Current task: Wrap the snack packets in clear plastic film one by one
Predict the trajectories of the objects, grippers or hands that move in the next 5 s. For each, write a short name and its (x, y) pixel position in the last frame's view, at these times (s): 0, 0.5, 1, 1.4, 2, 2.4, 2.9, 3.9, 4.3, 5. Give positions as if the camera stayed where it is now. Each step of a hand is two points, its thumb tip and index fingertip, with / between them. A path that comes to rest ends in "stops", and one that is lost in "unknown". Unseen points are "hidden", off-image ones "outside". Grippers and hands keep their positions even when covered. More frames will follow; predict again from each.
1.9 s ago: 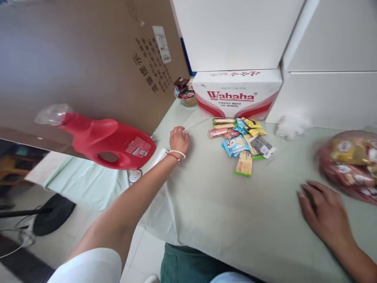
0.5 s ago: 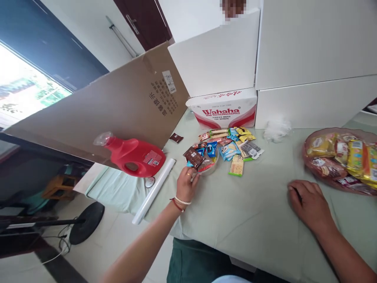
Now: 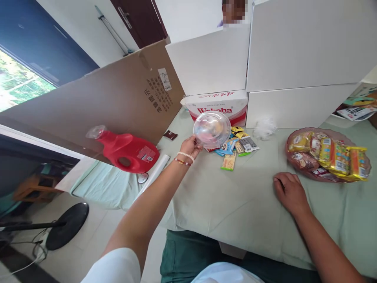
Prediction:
clear plastic bowl: (212, 130) (231, 204) (272, 150) (266, 155) (266, 154) (264, 160) stops
bunch of assorted snack packets: (213, 132) (212, 140) stops
dark brown snack packet: (170, 135) (170, 135) (170, 135) (169, 133) (198, 145) stops
clear plastic film sheet: hidden hidden hidden hidden hidden (254, 131) (250, 131) (219, 190) (221, 202) (212, 200)
left hand: (200, 133)/(195, 138) (222, 192)/(225, 194) (182, 170)/(183, 174) (175, 134)/(170, 131) (195, 149)/(195, 146) (178, 198)/(180, 199) (183, 193)/(187, 194) (192, 193)/(206, 186) (208, 195)/(210, 200) (192, 192)/(200, 195)
right hand: (276, 180)/(273, 180) (252, 224)/(240, 210) (270, 171)/(264, 169) (266, 181)/(259, 175) (273, 180)/(260, 171) (261, 139)/(258, 140) (256, 136)/(255, 135) (219, 181)/(226, 183) (230, 190)/(234, 192) (225, 180)/(231, 185)

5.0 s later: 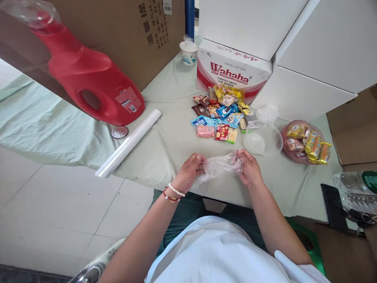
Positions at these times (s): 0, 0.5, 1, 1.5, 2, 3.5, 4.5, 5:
clear plastic film sheet: (219, 167) (219, 168) (218, 168) (218, 157) (225, 161) (224, 162) (227, 170) (224, 169)
left hand: (202, 156)/(204, 161) (210, 165)/(207, 170) (203, 161)/(204, 167) (190, 155)/(188, 156) (199, 174)/(202, 164) (198, 157)/(195, 153) (195, 167)/(203, 157) (191, 170)/(201, 156)
right hand: (237, 150)/(238, 156) (248, 147)/(250, 149) (226, 162)/(227, 165) (238, 160)/(237, 163) (245, 169)/(242, 169) (243, 178)/(238, 179) (220, 142)/(215, 133) (223, 118)/(222, 117)

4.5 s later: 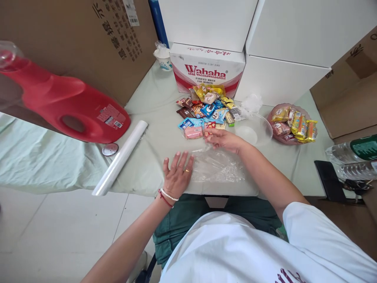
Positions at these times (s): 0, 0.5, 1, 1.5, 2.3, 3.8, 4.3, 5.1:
clear plastic film sheet: (217, 165) (214, 165) (214, 165) (214, 165) (214, 165) (208, 156) (203, 161) (226, 160)
light blue snack packet: (219, 116) (212, 117) (210, 114) (210, 130) (209, 164) (218, 163) (216, 166) (220, 157)
left hand: (189, 169)/(195, 157) (185, 172)/(192, 156) (191, 170)/(194, 160) (196, 176)/(193, 159) (200, 181)/(193, 162) (183, 166)/(187, 159) (208, 173)/(213, 164) (212, 159)/(212, 162)
right hand: (206, 140)/(201, 132) (207, 115)/(207, 115) (211, 114)/(209, 107) unknown

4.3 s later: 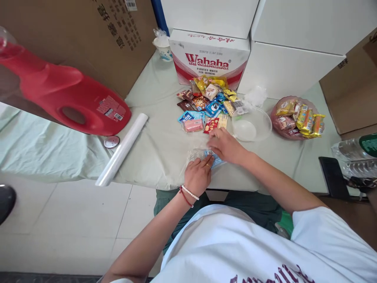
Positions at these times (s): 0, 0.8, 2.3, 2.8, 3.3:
clear plastic film sheet: (203, 156) (226, 154) (212, 145) (326, 101) hidden
light blue snack packet: (216, 160) (220, 151) (212, 145) (325, 101) hidden
left hand: (208, 167)/(214, 159) (212, 154)/(212, 156) (190, 164)/(194, 163) (196, 161)/(198, 159) (194, 162)/(197, 160)
right hand: (211, 147)/(208, 148) (216, 175)/(207, 170) (207, 156)/(208, 147) (331, 105)/(342, 97) unknown

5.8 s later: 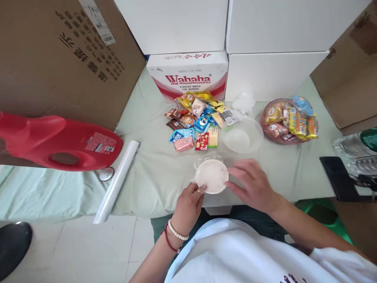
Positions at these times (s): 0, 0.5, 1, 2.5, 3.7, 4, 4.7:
white paper cup: (211, 177) (206, 179) (210, 178) (212, 179) (329, 69) hidden hidden
crumpled wad of plastic film: (210, 174) (205, 176) (216, 161) (235, 107) (239, 96) stops
left hand: (202, 192)/(210, 190) (195, 193)/(200, 182) (199, 193)/(201, 177) (213, 190)/(209, 182) (199, 183)/(199, 177) (199, 183)/(199, 178) (198, 187)/(201, 183)
right hand: (228, 183)/(225, 175) (210, 177)/(206, 171) (215, 170)/(216, 164) (226, 110)/(231, 100) (314, 76)/(313, 76) unknown

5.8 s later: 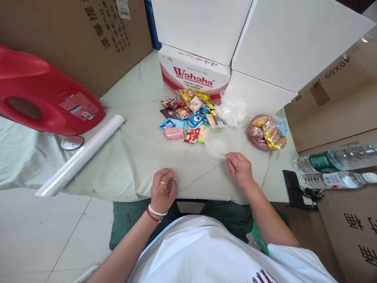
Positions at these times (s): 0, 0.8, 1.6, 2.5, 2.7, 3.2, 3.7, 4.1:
clear plastic bowl: (221, 145) (135, 156) stops
clear plastic film sheet: hidden (234, 115) (206, 166) (213, 174) (206, 175) (207, 168) (203, 177) (207, 174)
left hand: (173, 181)/(178, 178) (177, 196)/(183, 198) (210, 169)/(202, 170) (207, 178)/(200, 171) (204, 178)/(198, 174) (187, 171)/(184, 175) (199, 161)/(195, 171) (191, 153)/(192, 162)
right hand: (227, 160)/(221, 158) (226, 128)/(226, 122) (228, 173)/(228, 172) (224, 170)/(223, 170) (223, 169)/(225, 164) (242, 158)/(243, 157) (215, 168)/(216, 163) (234, 160)/(232, 161)

